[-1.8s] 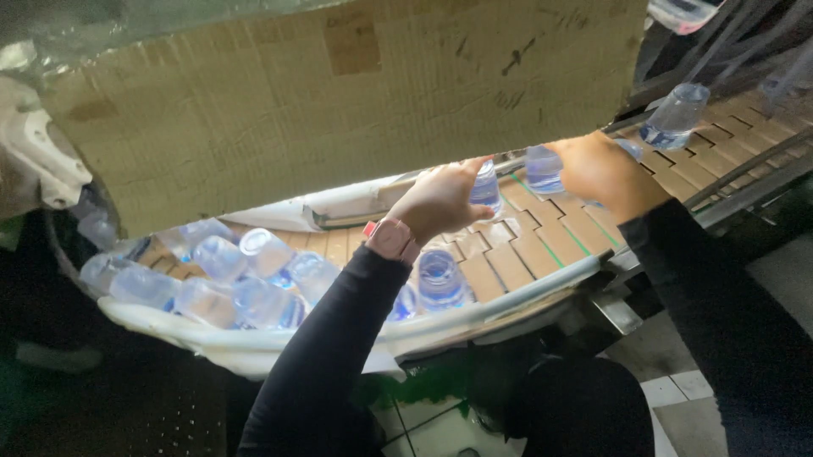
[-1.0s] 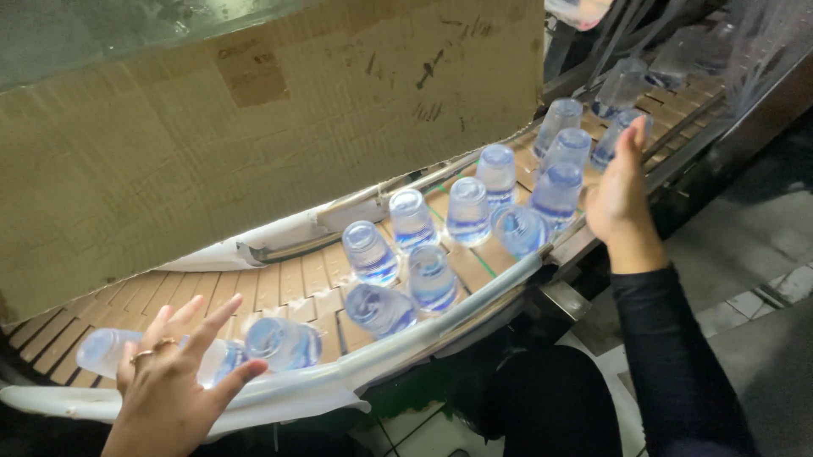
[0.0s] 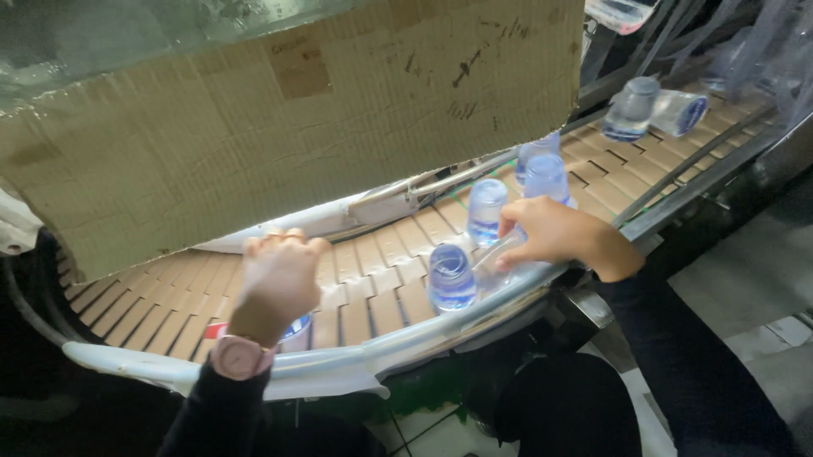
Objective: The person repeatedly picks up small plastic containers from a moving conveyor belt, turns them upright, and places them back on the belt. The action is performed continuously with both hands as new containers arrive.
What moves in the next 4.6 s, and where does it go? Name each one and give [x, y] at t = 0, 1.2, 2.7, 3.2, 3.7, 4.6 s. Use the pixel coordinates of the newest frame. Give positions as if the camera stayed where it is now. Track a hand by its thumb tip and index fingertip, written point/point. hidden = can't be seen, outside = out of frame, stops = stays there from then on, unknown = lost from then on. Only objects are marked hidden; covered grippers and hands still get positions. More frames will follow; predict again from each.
clear plastic water cup: hidden hidden [223, 334] [325, 287] [301, 243] [584, 138]
clear plastic water cup: hidden hidden hidden [422, 257] [444, 216] [478, 194]
left hand: [310, 281]/[322, 257] [435, 292]/[423, 275] [320, 347]/[302, 302] [381, 311]/[370, 270] [356, 287]/[345, 240] [271, 342]/[269, 279]
right hand: [497, 270]/[507, 239] [500, 220]/[499, 165] [662, 157]/[678, 144] [578, 159]/[593, 138] [477, 244]/[478, 227] [499, 201]/[483, 172]

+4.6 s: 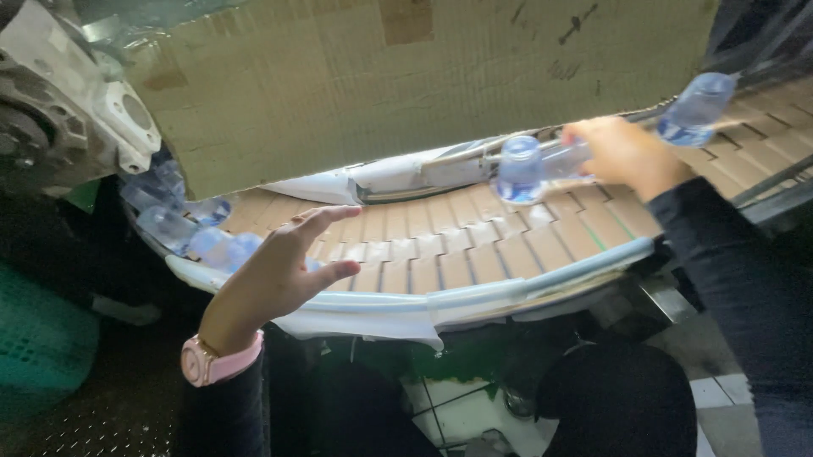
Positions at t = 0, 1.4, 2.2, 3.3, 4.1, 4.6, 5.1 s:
clear plastic water cup: hidden [315, 239] [472, 220] hidden hidden hidden hidden
clear plastic water cup: hidden hidden hidden hidden [489, 203] [691, 109] hidden
clear plastic water cup: hidden hidden hidden [253, 230] [564, 182] [776, 77] hidden
clear plastic water cup: hidden hidden hidden hidden hidden [619, 178] [712, 96]
left hand: [358, 268]/[358, 212] [468, 286]/[485, 211] [468, 233]/[479, 208] [399, 218]/[379, 163] [490, 208]/[502, 174] [529, 214]/[537, 155] [382, 270]/[380, 207]
right hand: [582, 171]/[569, 139] [768, 100]/[786, 55] [670, 193]/[693, 155] [716, 116]/[711, 69] [574, 172]/[542, 180] [604, 178]/[595, 165] [591, 246]/[555, 190]

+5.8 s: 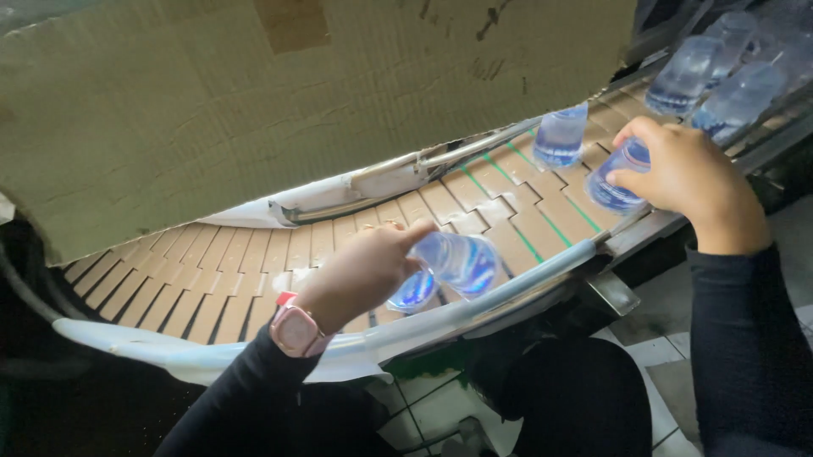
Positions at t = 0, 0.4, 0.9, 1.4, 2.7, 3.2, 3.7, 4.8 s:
clear plastic water cup: [412, 284] [357, 240] [321, 226] [321, 226] hidden hidden hidden hidden
clear plastic water cup: [457, 263] [397, 208] [502, 156] hidden hidden hidden hidden hidden
clear plastic water cup: [621, 175] [521, 143] [626, 98] hidden hidden hidden hidden hidden
clear plastic water cup: hidden hidden hidden hidden hidden [443, 205] [572, 126] hidden
clear plastic water cup: hidden hidden hidden hidden hidden [272, 316] [430, 272] [415, 222]
clear plastic water cup: hidden hidden hidden hidden hidden hidden [650, 167] [611, 140]
left hand: [417, 260]/[436, 232] [375, 215]/[366, 189] [297, 289]/[263, 229] [239, 264]/[251, 274] [325, 289]/[321, 215] [421, 292]/[426, 242] [449, 294]/[425, 233] [410, 268]/[374, 195]
right hand: [614, 181]/[624, 148] [526, 169]/[533, 121] [483, 240]/[483, 195] [484, 243]/[482, 199] [636, 143]/[652, 78] [443, 235]/[434, 185] [648, 191]/[637, 166] [639, 125]/[646, 133]

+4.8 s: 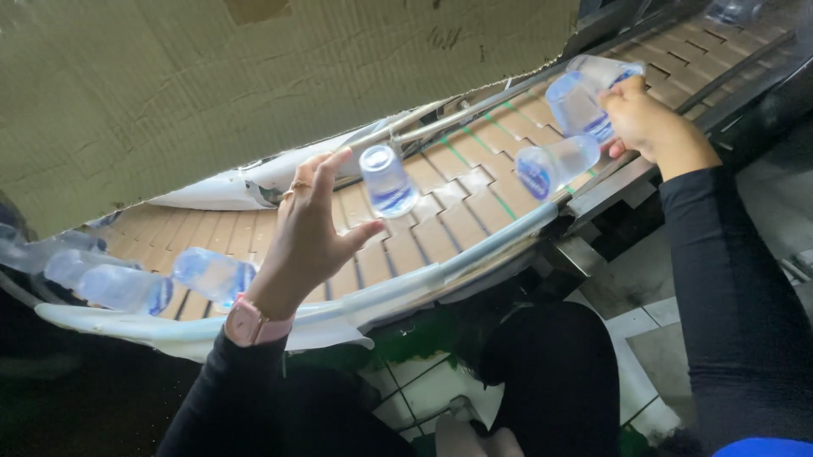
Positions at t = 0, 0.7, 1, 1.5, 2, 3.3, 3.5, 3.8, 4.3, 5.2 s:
clear plastic water cup: [556, 166] [575, 112] hidden hidden hidden hidden hidden hidden hidden hidden
clear plastic water cup: hidden hidden hidden hidden hidden [553, 106] [518, 110] [516, 100] hidden hidden
clear plastic water cup: hidden hidden hidden hidden hidden hidden [87, 279] [87, 279] [475, 161] hidden
clear plastic water cup: hidden hidden hidden hidden hidden [100, 272] [100, 272] [100, 272] [531, 148] hidden
left hand: [384, 226]/[347, 154] [332, 323]/[301, 256] [296, 343]/[259, 277] [328, 299]/[304, 248] [357, 325]/[347, 251] [359, 286]/[339, 244] [357, 290]/[340, 248] [279, 331]/[273, 283] [474, 171]/[494, 114] [360, 253]/[361, 178]
right hand: [603, 90]/[611, 99] [579, 77]/[603, 78] [731, 18]/outside [747, 66]/[730, 53] [716, 61]/[687, 44] [549, 101]/[578, 86] [504, 146]/[504, 92] [524, 127]/[518, 85] [525, 139]/[513, 120] [608, 158]/[597, 91]

